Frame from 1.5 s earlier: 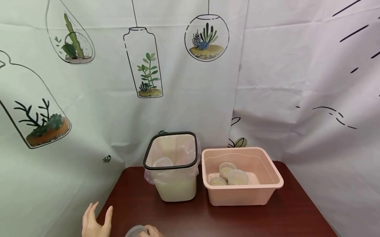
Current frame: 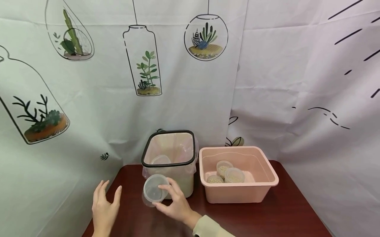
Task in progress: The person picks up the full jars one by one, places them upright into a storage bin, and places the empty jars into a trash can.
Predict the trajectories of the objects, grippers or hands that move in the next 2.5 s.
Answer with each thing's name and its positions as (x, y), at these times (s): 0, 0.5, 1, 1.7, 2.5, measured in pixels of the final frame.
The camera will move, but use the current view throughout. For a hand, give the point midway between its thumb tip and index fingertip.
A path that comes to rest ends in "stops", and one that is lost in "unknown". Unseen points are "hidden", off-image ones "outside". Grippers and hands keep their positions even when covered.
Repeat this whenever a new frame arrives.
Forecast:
empty clear plastic jar with lid: (155, 190) (164, 173) (177, 157) (185, 149) hidden
left hand: (108, 187) (120, 177) (133, 166) (144, 162) unknown
right hand: (152, 198) (161, 182) (176, 165) (183, 156) unknown

